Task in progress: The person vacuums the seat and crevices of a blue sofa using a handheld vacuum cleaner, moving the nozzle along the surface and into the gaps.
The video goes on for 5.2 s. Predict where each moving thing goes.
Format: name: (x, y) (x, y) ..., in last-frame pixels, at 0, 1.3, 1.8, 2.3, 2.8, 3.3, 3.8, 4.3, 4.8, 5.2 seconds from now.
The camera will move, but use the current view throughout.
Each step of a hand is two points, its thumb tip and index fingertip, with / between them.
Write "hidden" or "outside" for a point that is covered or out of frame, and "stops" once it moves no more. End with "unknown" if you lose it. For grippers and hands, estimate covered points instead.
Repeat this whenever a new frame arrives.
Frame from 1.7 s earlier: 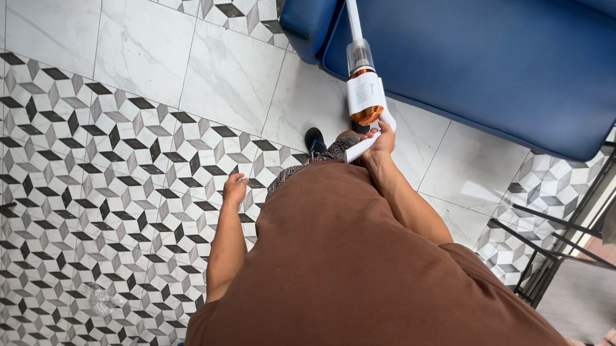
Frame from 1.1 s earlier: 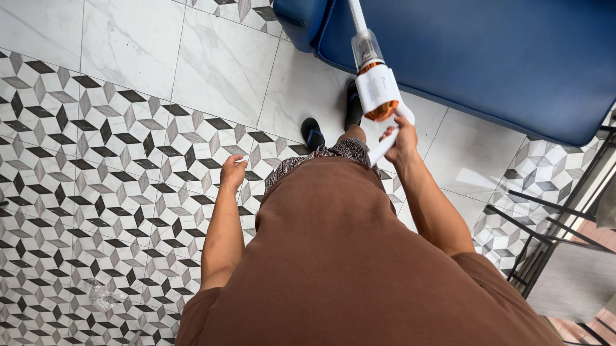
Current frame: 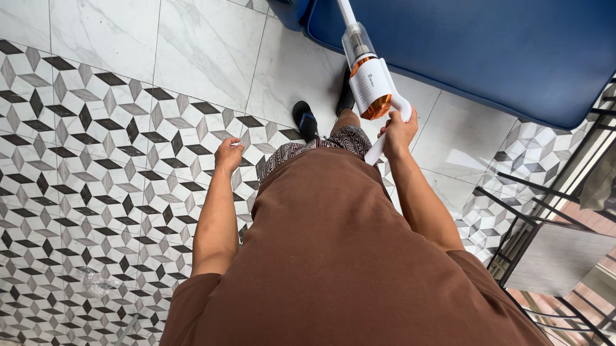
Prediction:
white and copper handheld vacuum cleaner: (370, 81) (387, 39) outside outside outside outside outside outside outside outside
left hand: (243, 144)/(238, 139) (239, 129)/(235, 122) (279, 109)/(278, 81) outside outside outside outside outside outside outside
right hand: (392, 113)/(403, 101) (393, 85)/(431, 44) (303, 10)/outside outside outside outside outside outside outside outside

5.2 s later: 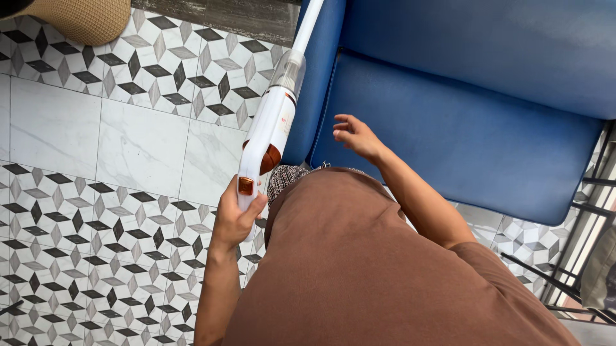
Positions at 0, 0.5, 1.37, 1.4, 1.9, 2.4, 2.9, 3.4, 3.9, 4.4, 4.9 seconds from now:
white and copper handheld vacuum cleaner: (273, 117) (297, 86) (288, 110) (291, 108) (333, 94) (372, 43) outside (369, 4) (358, 91) (406, 102) (422, 65)
left hand: (263, 191)/(260, 185) (283, 151)/(289, 150) (269, 191)/(260, 190) (270, 192)/(261, 190) (307, 214)/(316, 172) (350, 160)/(361, 115) (349, 91)/(361, 47) (334, 120)/(348, 77) (328, 200)/(342, 159) (372, 215)/(372, 161) (377, 186)/(376, 110)
right hand: (335, 132)/(335, 116) (327, 131)/(327, 108) (334, 138)/(335, 106) (333, 137)/(336, 104) (318, 146)/(341, 90) (323, 95)/(388, 58) (323, 39)/outside (323, 66)/(379, 17) (322, 127)/(362, 103) (352, 125)/(415, 108) (359, 88)/(437, 69)

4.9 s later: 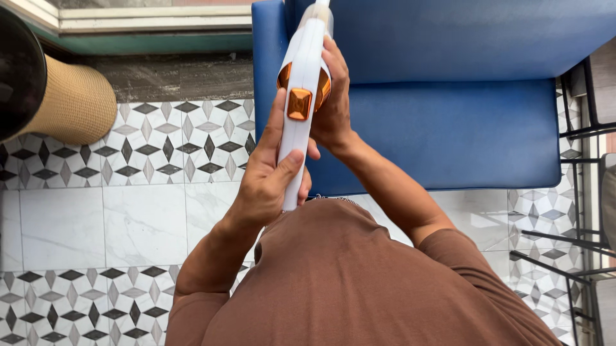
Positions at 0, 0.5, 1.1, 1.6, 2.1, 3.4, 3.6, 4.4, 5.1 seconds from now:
white and copper handheld vacuum cleaner: (307, 53) (306, 45) (393, 33) (483, 45) (497, 32) (518, 35) (520, 31) (518, 42) (505, 50)
left hand: (299, 147)/(280, 91) (294, 134)/(280, 78) (399, 123)/(373, 69) (508, 143)/(470, 94) (527, 122)/(490, 76) (545, 129)/(512, 80) (548, 131)/(512, 81) (530, 135)/(502, 90) (509, 134)/(482, 90)
right hand: (283, 92)/(325, 55) (286, 82)/(323, 49) (353, 79)/(402, 30) (431, 95)/(488, 44) (441, 88)/(503, 34) (461, 91)/(526, 39) (461, 88)/(529, 32) (458, 98)/(528, 46) (446, 99)/(515, 50)

